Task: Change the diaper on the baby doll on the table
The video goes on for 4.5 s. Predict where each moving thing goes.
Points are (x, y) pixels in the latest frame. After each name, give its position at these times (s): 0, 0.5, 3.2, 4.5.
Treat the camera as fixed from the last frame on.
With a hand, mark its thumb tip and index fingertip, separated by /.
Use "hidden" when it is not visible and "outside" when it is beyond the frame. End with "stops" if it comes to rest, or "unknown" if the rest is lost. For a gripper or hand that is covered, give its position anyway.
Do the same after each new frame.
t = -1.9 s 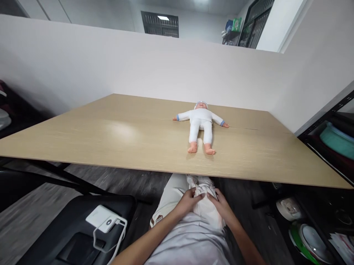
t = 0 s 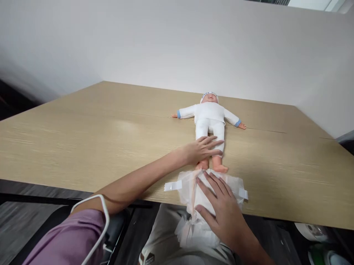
baby doll in white outfit: (210, 121) (208, 117) (209, 110) (208, 119)
white disposable diaper: (202, 206) (206, 192) (207, 143) (207, 143)
left hand: (199, 157)/(220, 154) (221, 141)/(229, 141) (221, 128)/(229, 118) (184, 152)/(198, 149)
right hand: (198, 206)/(196, 181) (203, 183)/(200, 162) (224, 139)/(229, 118) (235, 149)/(223, 152)

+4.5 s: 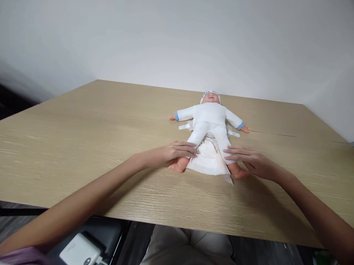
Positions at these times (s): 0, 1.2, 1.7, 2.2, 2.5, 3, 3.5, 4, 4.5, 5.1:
baby doll in white outfit: (210, 123) (208, 134) stops
white disposable diaper: (209, 155) (211, 132) (211, 141) (212, 145) (212, 144) (211, 144) (203, 142) (203, 142) (206, 144) (206, 144)
left hand: (184, 161)/(199, 159) (207, 114)/(201, 123) (199, 112)/(200, 114) (228, 138)/(224, 129) (227, 139)/(224, 130) (218, 139)/(220, 122) (185, 138)/(182, 137) (185, 133)/(175, 140) (204, 127)/(193, 133) (202, 128)/(195, 123)
right hand: (240, 158)/(227, 162) (221, 120)/(220, 123) (237, 138)/(240, 140) (235, 145)/(242, 149) (232, 129)/(238, 137) (221, 136)/(221, 135) (200, 137)/(202, 133) (195, 135)/(200, 131) (195, 134)/(201, 128) (206, 127)/(204, 118)

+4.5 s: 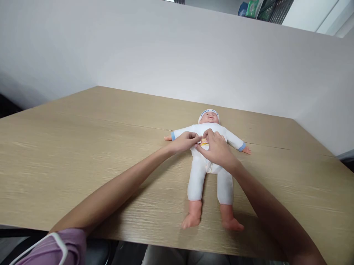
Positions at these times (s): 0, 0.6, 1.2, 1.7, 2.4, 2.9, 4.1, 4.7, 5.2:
baby doll in white outfit: (210, 148) (210, 148) (210, 148) (210, 148) (210, 148) (210, 148) (211, 145) (229, 162) outside
white disposable diaper: (209, 156) (209, 156) (212, 156) (212, 156) (212, 155) (211, 157) (211, 155) (234, 176) hidden
left hand: (207, 139)/(196, 145) (205, 140)/(198, 135) (206, 175)/(199, 176) (208, 171)/(202, 173) (205, 171)/(200, 168) (207, 170)/(202, 164) (191, 141)/(188, 134) (197, 156)/(187, 151) outside
right hand: (198, 145)/(203, 140) (209, 139)/(207, 131) (220, 173)/(219, 175) (214, 179)/(213, 171) (217, 171)/(221, 167) (219, 172)/(220, 171) (237, 150)/(242, 144) (241, 152)/(240, 145) outside

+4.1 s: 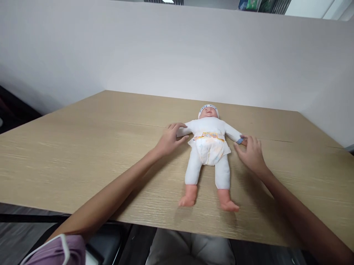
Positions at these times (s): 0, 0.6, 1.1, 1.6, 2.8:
baby doll in white outfit: (209, 138) (227, 155) hidden outside outside
white disposable diaper: (210, 149) (232, 168) outside outside outside
left hand: (189, 136)/(187, 129) (194, 148)/(185, 145) outside outside outside
right hand: (235, 143)/(241, 137) (239, 144)/(238, 138) outside outside/(218, 259) outside

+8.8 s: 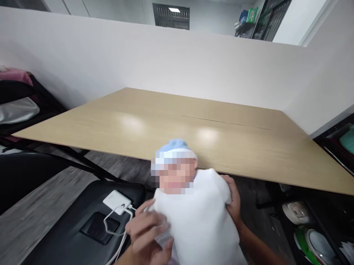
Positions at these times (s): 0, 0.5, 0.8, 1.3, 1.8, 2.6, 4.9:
baby doll in white outfit: (202, 225) (219, 183) (218, 177) (217, 162) (212, 137) (211, 121) (212, 114)
left hand: (171, 224)/(166, 214) (196, 166)/(192, 153) (197, 162)/(194, 149) (189, 151)/(185, 145) (192, 128)/(187, 125) (189, 115)/(187, 111) (214, 199)/(213, 192)
right hand: (216, 194)/(217, 180) (241, 167)/(241, 159) (241, 166)/(241, 163) (235, 155)/(237, 154) (231, 135)/(230, 133) (230, 122)/(232, 120) (220, 200)/(219, 192)

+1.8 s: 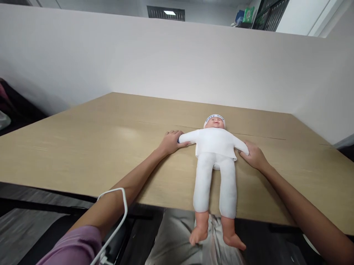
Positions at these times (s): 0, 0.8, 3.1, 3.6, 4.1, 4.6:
baby doll in white outfit: (216, 153) (212, 131) (218, 130) stops
white disposable diaper: hidden hidden outside outside outside (221, 244)
left hand: (190, 143)/(184, 138) (186, 125)/(184, 119) outside (220, 256)/(205, 230) (215, 261)/(198, 230) (200, 229)/(205, 217)
right hand: (240, 151)/(239, 147) (237, 132)/(239, 129) outside/(235, 258) (243, 260)/(244, 232) (214, 224)/(212, 202) (208, 204)/(206, 184)

